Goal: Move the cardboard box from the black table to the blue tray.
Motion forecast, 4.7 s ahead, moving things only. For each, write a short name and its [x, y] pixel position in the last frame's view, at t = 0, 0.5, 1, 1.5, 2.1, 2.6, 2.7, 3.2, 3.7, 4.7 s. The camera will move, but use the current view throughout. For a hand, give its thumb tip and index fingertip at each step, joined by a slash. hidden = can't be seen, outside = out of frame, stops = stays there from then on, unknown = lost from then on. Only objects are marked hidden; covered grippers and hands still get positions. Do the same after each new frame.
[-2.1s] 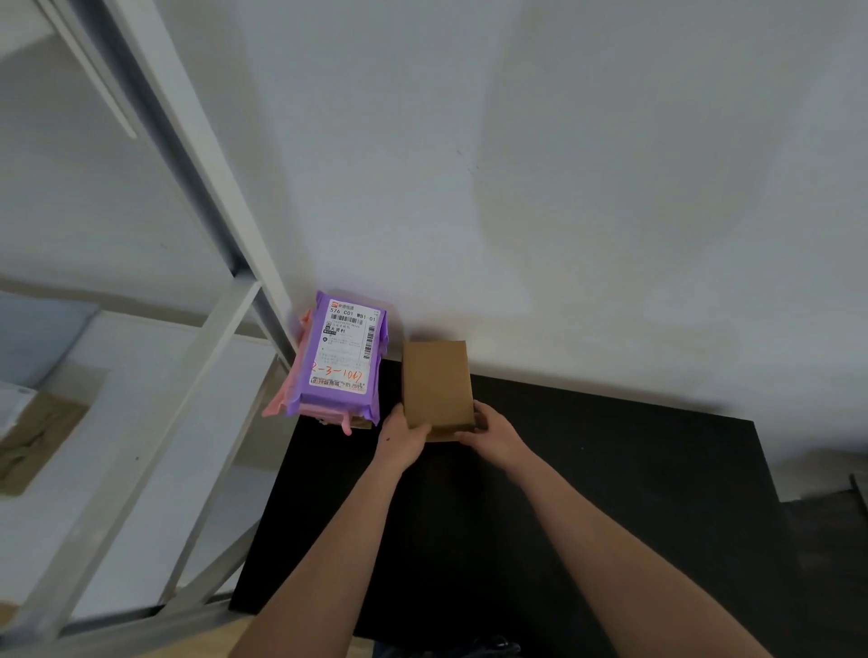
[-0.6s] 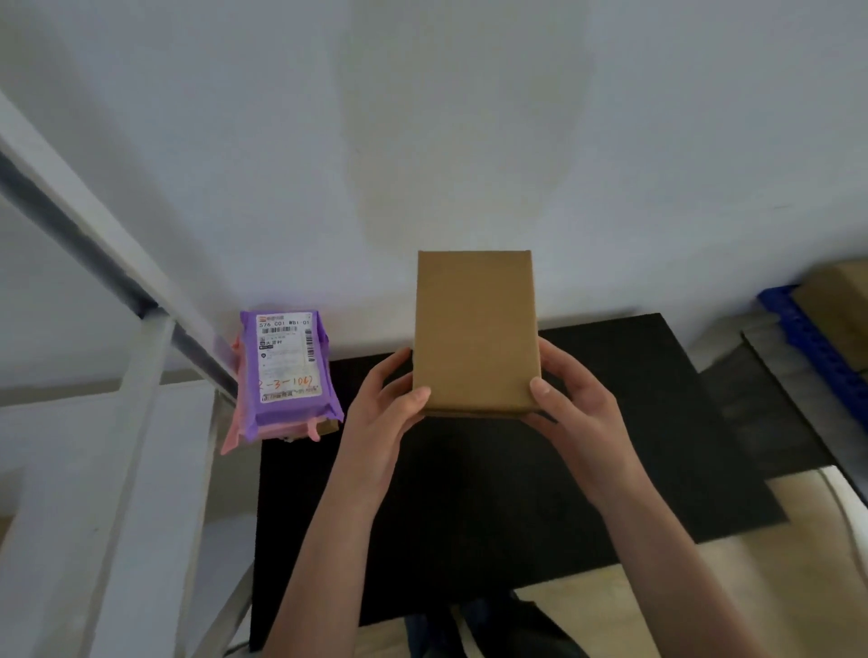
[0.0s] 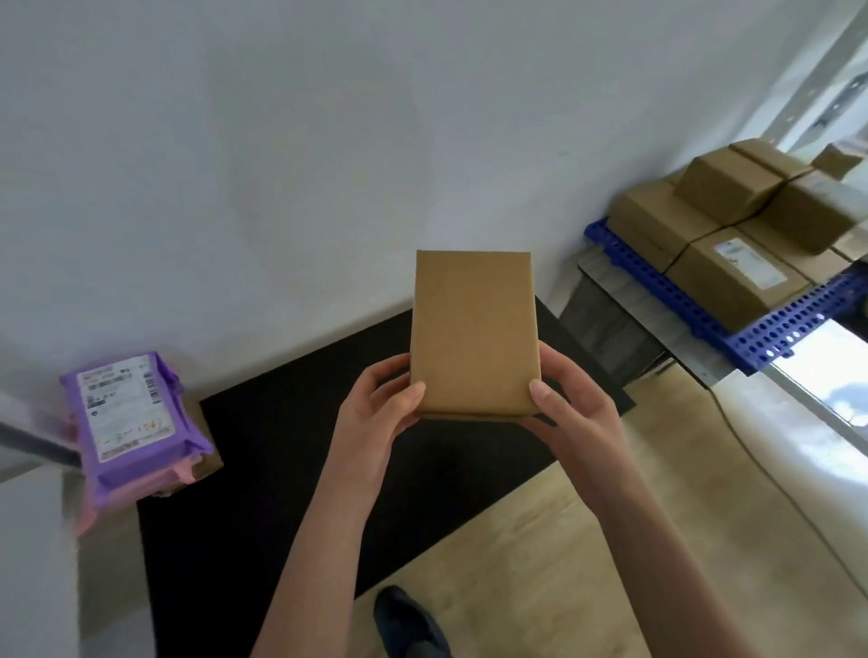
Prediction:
plain brown cardboard box: [475, 334] [800, 493] outside outside outside outside outside outside outside [849, 198]
left hand: [426, 389]/[416, 357] [724, 540]/[679, 489] outside outside outside outside outside outside outside/[852, 185] [818, 228]/[792, 234]
right hand: [528, 387]/[518, 345] [853, 552]/[813, 492] outside outside outside outside outside outside outside [860, 212]/[834, 192]

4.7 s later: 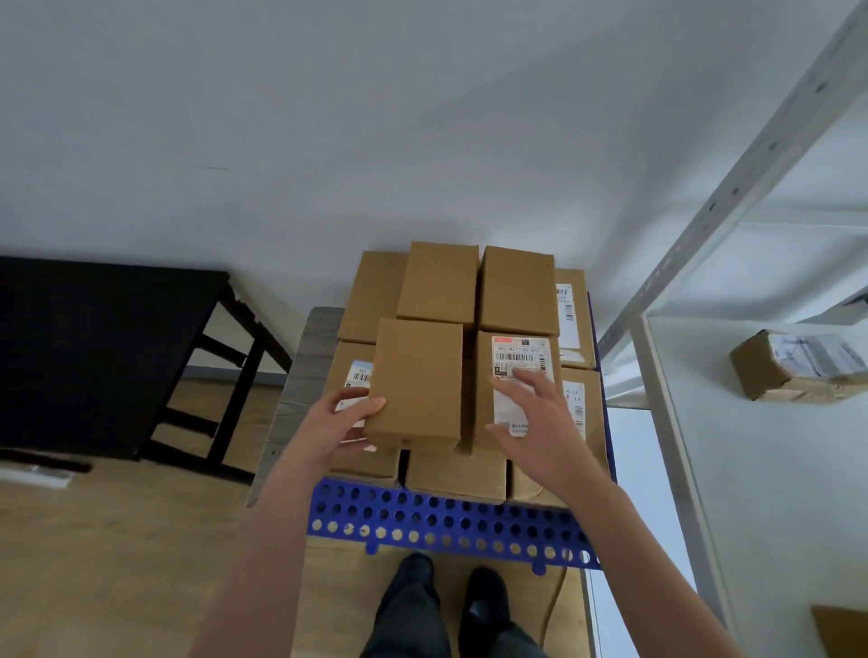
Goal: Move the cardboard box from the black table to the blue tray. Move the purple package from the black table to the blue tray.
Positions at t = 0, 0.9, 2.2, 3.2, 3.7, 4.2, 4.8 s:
plain brown cardboard box: [416, 383] [438, 378] stops
left hand: [383, 402]/[371, 390] [384, 389]/[378, 371] [130, 491]/[123, 467] outside outside outside outside
right hand: [487, 423]/[489, 374] [484, 409]/[484, 367] [263, 439]/[239, 417] outside outside outside outside

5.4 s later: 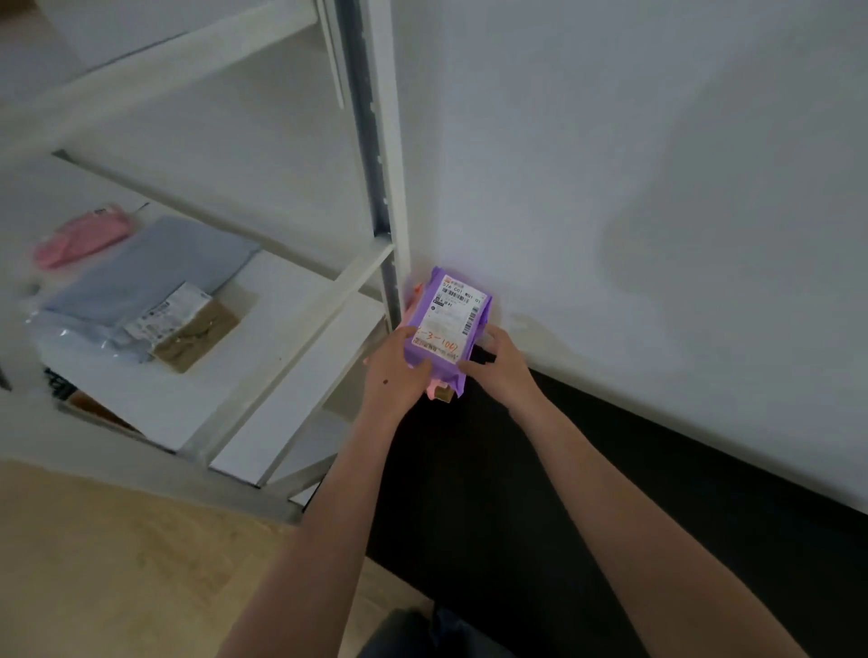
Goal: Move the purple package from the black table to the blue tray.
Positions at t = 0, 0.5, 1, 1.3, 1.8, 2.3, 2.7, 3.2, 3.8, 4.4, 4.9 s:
purple package with white label: [448, 327] [449, 330] [449, 324] [463, 319] [497, 326] [543, 389] [669, 511] outside hidden hidden hidden
left hand: [428, 355]/[415, 327] [419, 340]/[406, 333] [413, 334]/[409, 329] [428, 335]/[422, 325] [448, 348]/[449, 324] [479, 417]/[492, 381] [593, 538]/[608, 481] outside unknown
right hand: [454, 362]/[478, 326] [454, 361]/[459, 348] [460, 356]/[469, 338] [477, 349]/[487, 328] [518, 379]/[531, 346] [554, 473]/[576, 426] [686, 644]/[710, 583] outside unknown

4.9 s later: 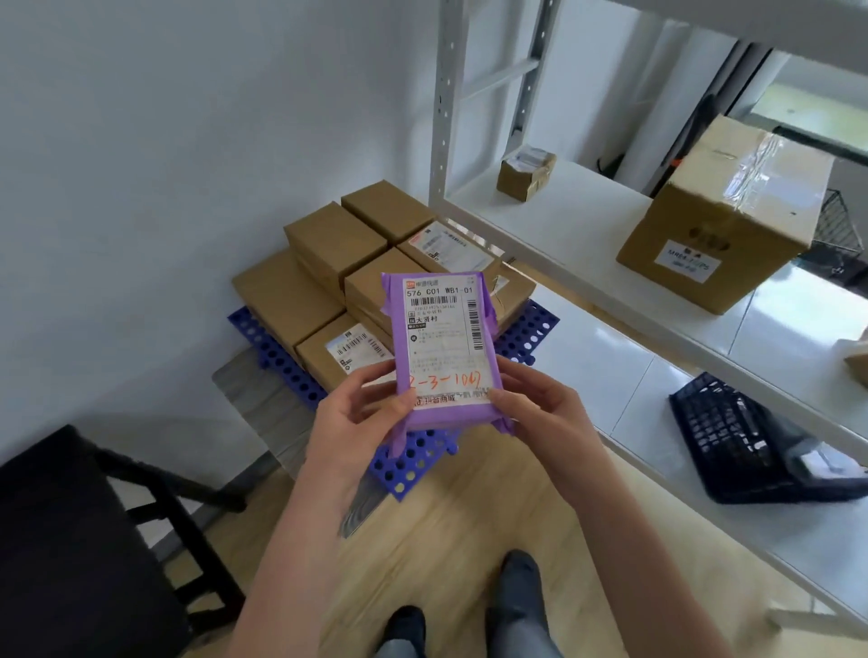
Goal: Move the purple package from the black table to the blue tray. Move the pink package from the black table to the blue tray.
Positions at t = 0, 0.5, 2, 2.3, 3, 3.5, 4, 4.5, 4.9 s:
purple package with white label: [443, 349] [478, 248] [362, 240] [362, 240] [362, 240] [362, 240] [362, 240] hidden hidden
left hand: [416, 400]/[403, 365] [480, 278]/[452, 267] [368, 253]/[346, 250] [368, 253]/[345, 252] [366, 264]/[359, 252] [374, 378]/[362, 367] outside outside unknown
right hand: [489, 391]/[485, 361] [527, 266]/[516, 243] [402, 238]/[386, 226] [401, 239]/[387, 223] [409, 220]/[387, 188] [391, 288]/[364, 275] [289, 471]/[244, 481] outside outside

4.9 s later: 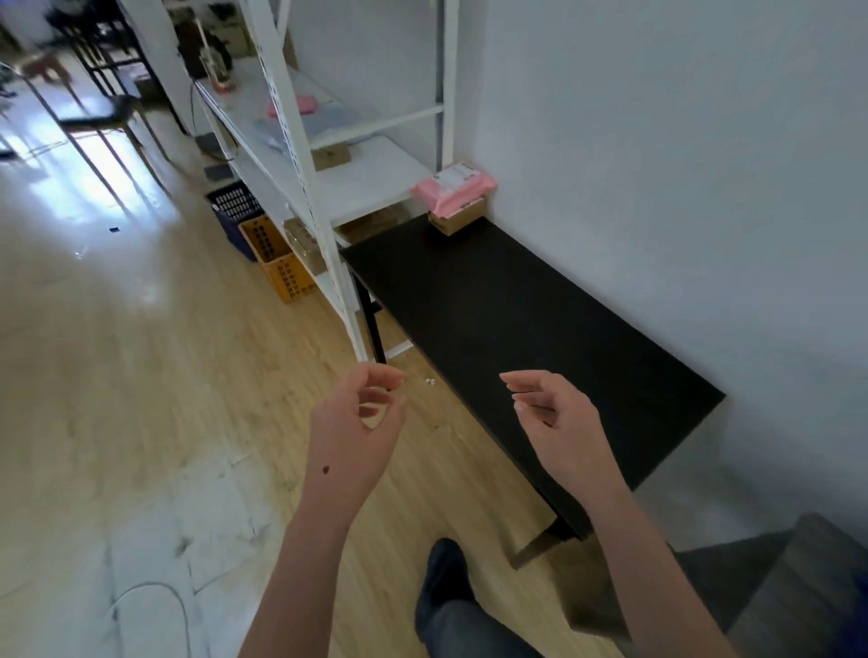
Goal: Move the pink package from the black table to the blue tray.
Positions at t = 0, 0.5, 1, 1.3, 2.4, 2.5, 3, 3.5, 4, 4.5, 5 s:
pink package with white label: [454, 189] [454, 189] [454, 189] [454, 189] [456, 193] [460, 193] [472, 171] [465, 143] [490, 171] [513, 230] [537, 377]
left hand: [401, 395]/[408, 380] [402, 240]/[405, 223] [401, 182]/[405, 166] [400, 164]/[407, 154] [431, 171]/[437, 174] [435, 168]/[441, 172] [441, 153]/[442, 146] [420, 127]/[438, 121] [437, 158]/[458, 138] [451, 203]/[480, 186] [463, 336]/[501, 320]
right hand: [514, 403]/[499, 377] [467, 260]/[457, 232] [450, 199]/[446, 180] [432, 176]/[434, 160] [445, 188]/[456, 190] [453, 190]/[462, 190] [464, 171]/[474, 169] [449, 141]/[476, 135] [447, 169]/[486, 160] [454, 226]/[503, 228] [451, 383]/[519, 389]

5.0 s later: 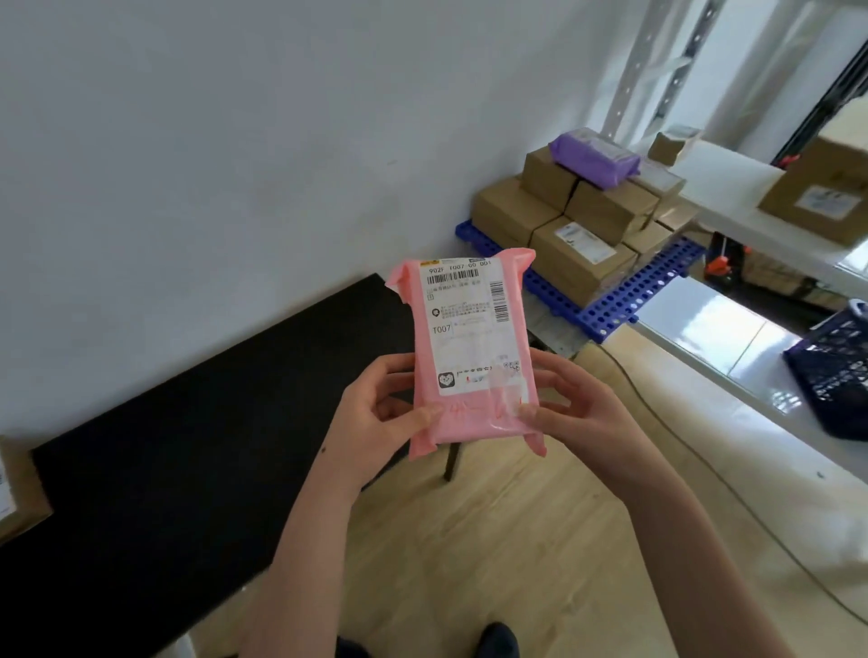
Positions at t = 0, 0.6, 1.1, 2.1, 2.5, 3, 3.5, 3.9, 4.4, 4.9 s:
purple package with white label: [594, 157] [594, 157] [594, 157] [594, 157] [594, 157] [600, 153] [591, 161] [593, 157] [599, 151] [618, 137]
pink package with white label: [469, 349] [703, 362] [789, 264] [826, 150] [774, 130] [667, 115] [641, 127] [633, 133] stops
left hand: [441, 405]/[431, 361] [661, 404]/[646, 366] [760, 299]/[730, 276] [834, 174]/[786, 169] [775, 150]/[764, 134] [629, 143]/[607, 131] [610, 156]/[585, 144] [611, 160]/[587, 145] [611, 158]/[587, 144] [622, 148]/[606, 133]
right hand: [515, 409]/[514, 350] [747, 424]/[732, 367] [824, 312]/[811, 267] [844, 182]/[831, 152] [794, 154]/[763, 141] [689, 126]/[668, 118] [658, 140]/[646, 125] [648, 144]/[633, 129] [643, 147]/[629, 138] [648, 133]/[634, 119]

